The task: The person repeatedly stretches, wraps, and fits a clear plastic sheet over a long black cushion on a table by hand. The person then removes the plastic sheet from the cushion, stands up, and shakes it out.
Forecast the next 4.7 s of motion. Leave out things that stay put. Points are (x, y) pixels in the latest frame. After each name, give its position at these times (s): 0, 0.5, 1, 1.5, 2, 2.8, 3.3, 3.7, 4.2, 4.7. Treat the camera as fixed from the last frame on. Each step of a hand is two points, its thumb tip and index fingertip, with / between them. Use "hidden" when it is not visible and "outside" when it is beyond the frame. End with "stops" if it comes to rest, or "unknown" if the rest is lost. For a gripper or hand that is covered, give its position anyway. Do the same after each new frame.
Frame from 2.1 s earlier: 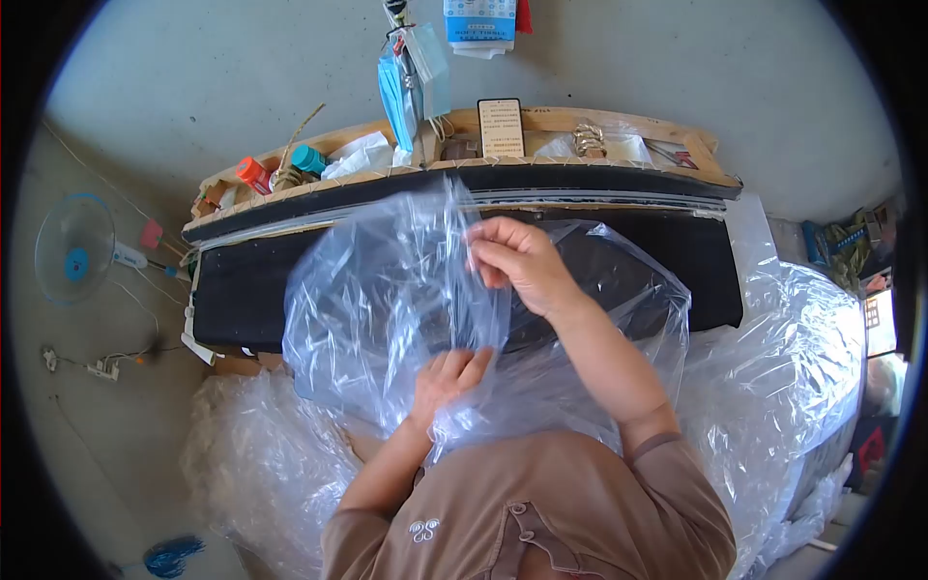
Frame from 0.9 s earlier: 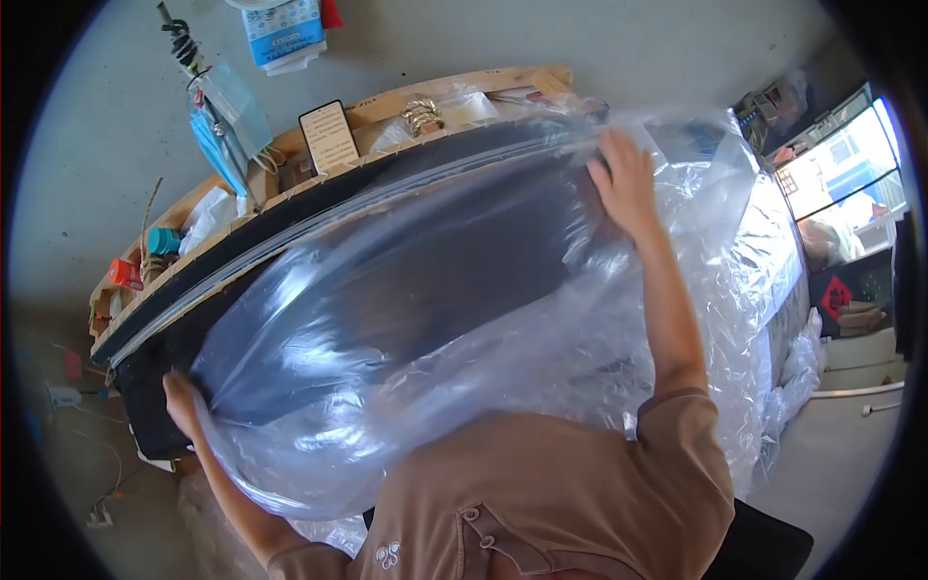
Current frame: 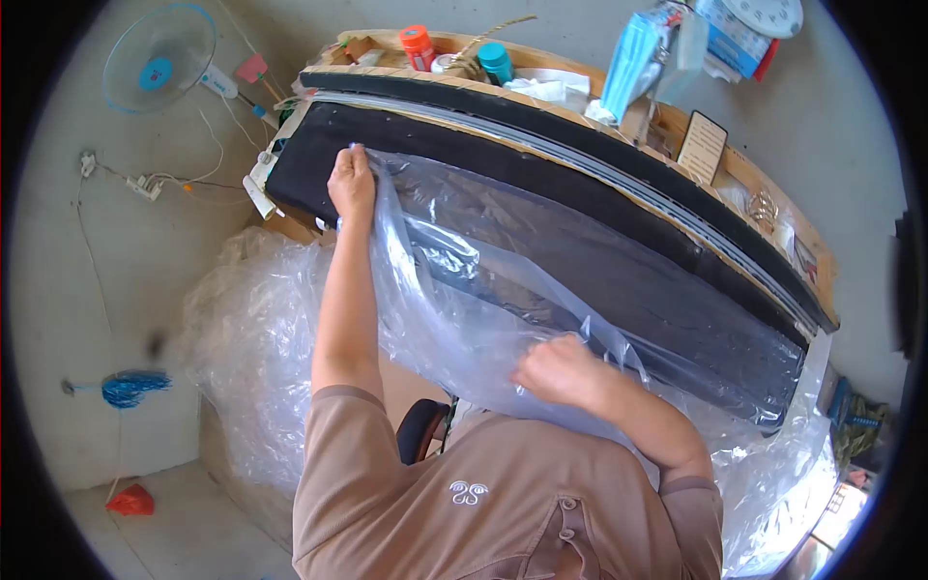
clear plastic sheet: (508, 297) (508, 291) (595, 333) (710, 453) (629, 386) (685, 364) (667, 363) (624, 308) (599, 265) (693, 338)
left hand: (359, 147)/(359, 162) (361, 146)/(361, 162) (374, 154)/(371, 151) (351, 151)/(344, 154) (332, 153)/(323, 162) (323, 151)/(312, 161) (267, 187)/(263, 184) (285, 187)/(282, 182) (386, 98)/(370, 95) (336, 112)/(328, 111)
right hand: (509, 386)/(512, 363) (633, 221)/(644, 219) (710, 379)/(710, 366) unknown

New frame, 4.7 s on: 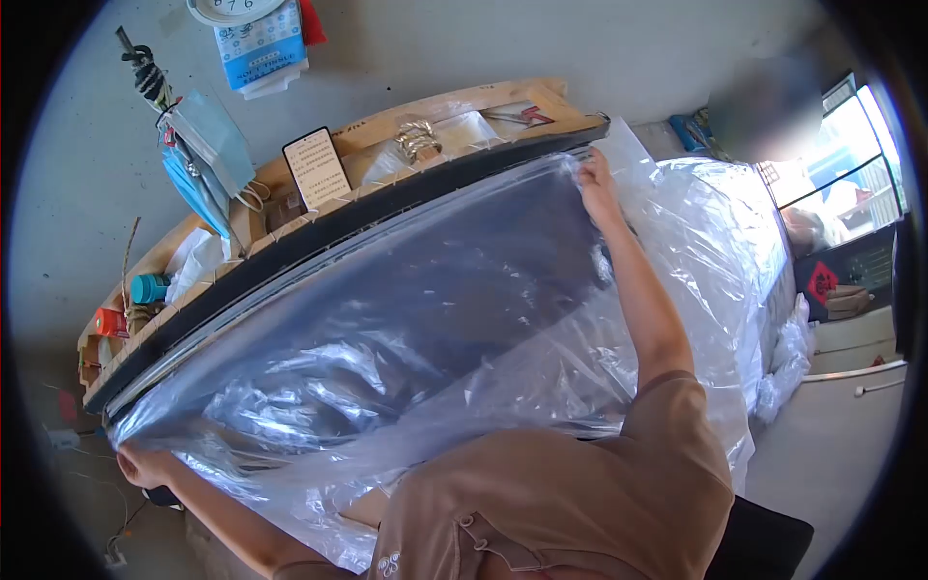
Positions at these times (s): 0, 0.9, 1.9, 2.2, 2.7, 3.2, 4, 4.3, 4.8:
clear plastic sheet: (435, 341) (481, 378) (505, 337) (501, 373) (510, 361) (483, 341) (470, 358) (356, 389) (336, 363)
left hand: (121, 437)/(119, 439) (268, 391)/(267, 384) (153, 468)/(149, 468) (148, 462)/(147, 466) (147, 467)/(144, 470) (149, 467)/(145, 470) (163, 513)/(157, 512) (146, 454)/(148, 454) (129, 388)/(124, 394)
right hand: (584, 169)/(592, 150) (540, 305)/(528, 284) (628, 253)/(638, 225) (644, 325)/(639, 319) (633, 258)/(626, 250) (606, 184)/(608, 181) (558, 206)/(559, 196) (588, 161)/(589, 155) (591, 131)/(585, 136)

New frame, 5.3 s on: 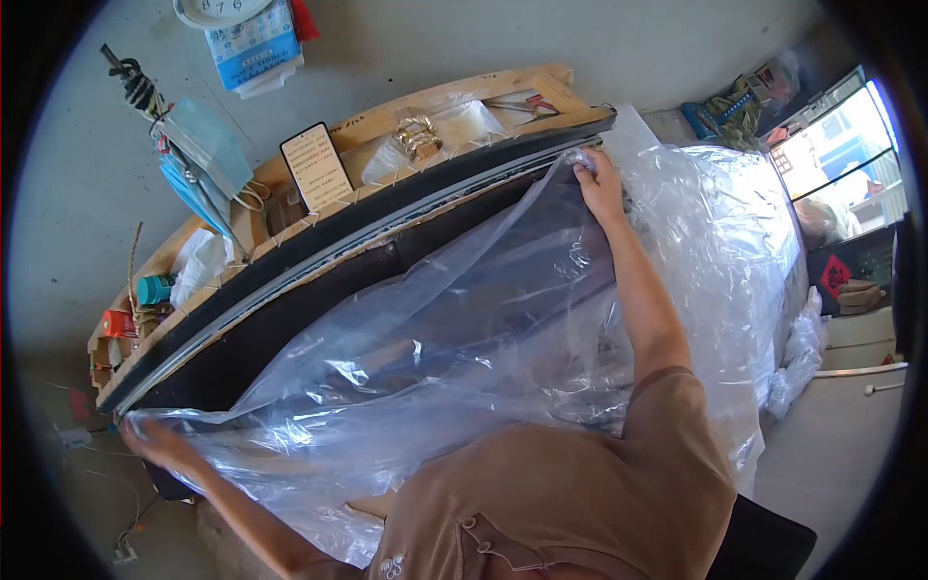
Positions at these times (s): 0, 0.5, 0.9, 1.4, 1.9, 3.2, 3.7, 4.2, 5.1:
clear plastic sheet: (450, 348) (479, 376) (500, 353) (476, 350) (475, 348) (402, 361) (411, 335) (481, 356) (544, 354)
left hand: (156, 423)/(148, 419) (284, 398)/(263, 379) (226, 431)/(226, 431) (201, 435)/(198, 434) (201, 432)/(199, 431) (185, 386)/(185, 384) (178, 354)/(169, 360) (221, 380)/(213, 380) (340, 351)/(350, 341)
right hand: (582, 164)/(586, 151) (436, 316)/(436, 311) (670, 256)/(679, 247) (552, 251)/(563, 220) (523, 222)/(533, 193) (566, 157)/(569, 150) (570, 133)/(577, 148) (572, 206)/(578, 184) (592, 281)/(596, 267)

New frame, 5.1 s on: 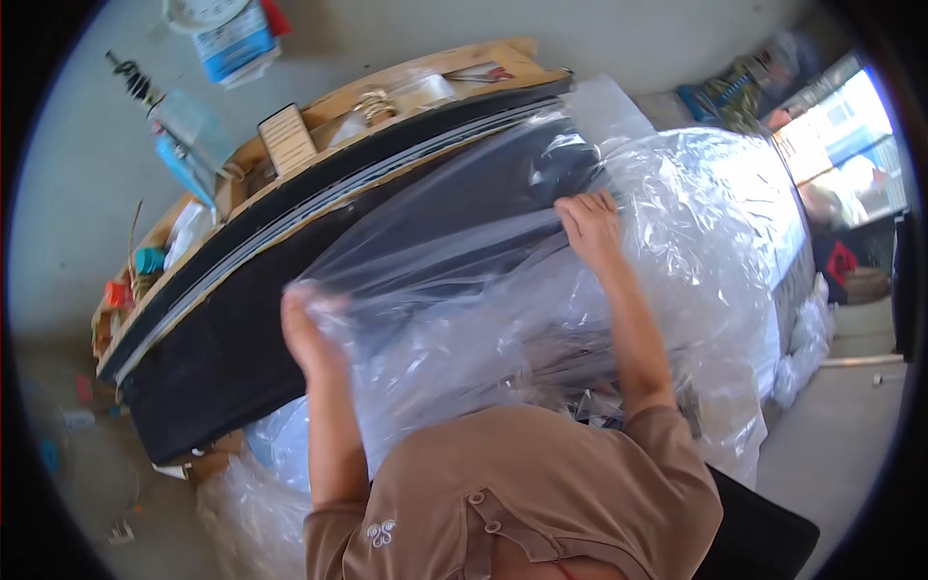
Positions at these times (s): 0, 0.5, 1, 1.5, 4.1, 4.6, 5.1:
clear plastic sheet: (493, 304) (462, 319) (313, 355) (358, 356) hidden hidden (406, 355)
left hand: (296, 299)/(307, 290) (162, 419)/(161, 421) (156, 386)/(163, 384) (159, 394)/(163, 394) unknown
right hand: (548, 234)/(550, 218) (582, 254)/(593, 237) (489, 152)/(486, 142) (359, 398)/(344, 389) unknown

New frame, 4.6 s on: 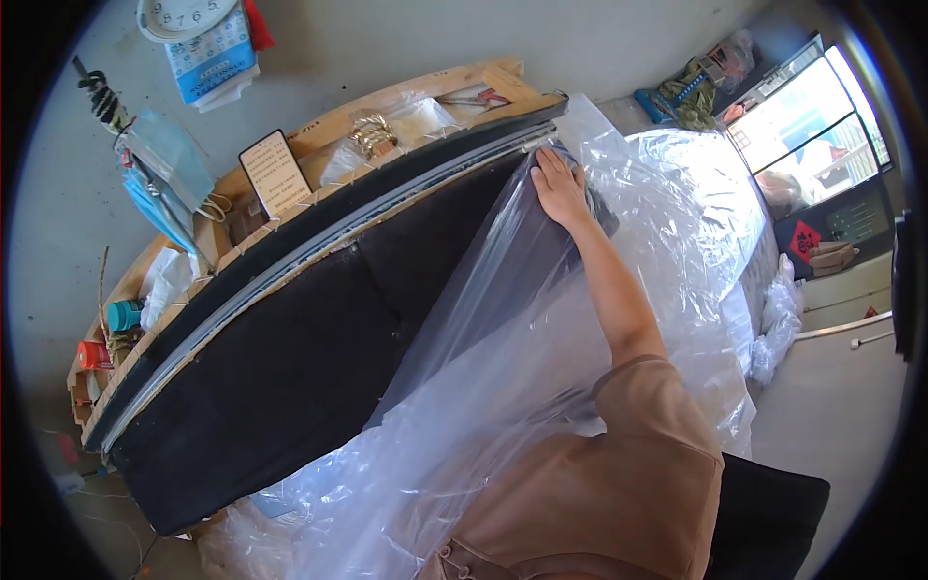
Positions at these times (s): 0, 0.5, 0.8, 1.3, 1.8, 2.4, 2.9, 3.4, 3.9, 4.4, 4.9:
clear plastic sheet: hidden (443, 397) (351, 472) (314, 419) (307, 398) (388, 378) (379, 323) (376, 326) (442, 338) (429, 401) (501, 388)

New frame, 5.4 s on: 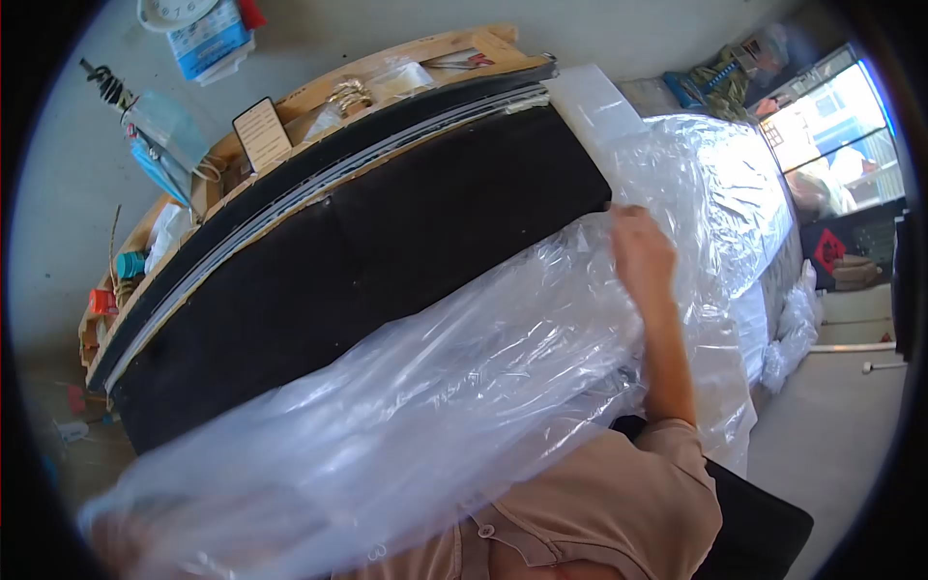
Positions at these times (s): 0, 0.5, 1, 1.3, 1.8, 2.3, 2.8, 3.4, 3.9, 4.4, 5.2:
clear plastic sheet: (428, 399) (465, 324) (438, 325) (418, 320) (408, 290) (359, 315) (289, 388) (348, 339) (397, 296) (402, 307) (310, 301)
left hand: (101, 474)/(101, 449) (183, 379)/(186, 370) (167, 442)/(167, 444) (145, 430)/(148, 435) (147, 415)/(150, 422) (152, 412)/(147, 407) (138, 417)/(148, 426) (146, 411)/(148, 417) (145, 412)/(149, 418) (175, 499)/(168, 495) (128, 348)/(125, 355)
right hand: (609, 237)/(613, 215) (596, 131)/(600, 93) (636, 221)/(634, 207) (579, 181)/(582, 172) (576, 106)/(588, 94) (574, 126)/(577, 128) (245, 389)/(248, 377) (753, 163)/(739, 161) (579, 168)/(595, 150) (498, 138)/(496, 129) (540, 80)/(541, 78)

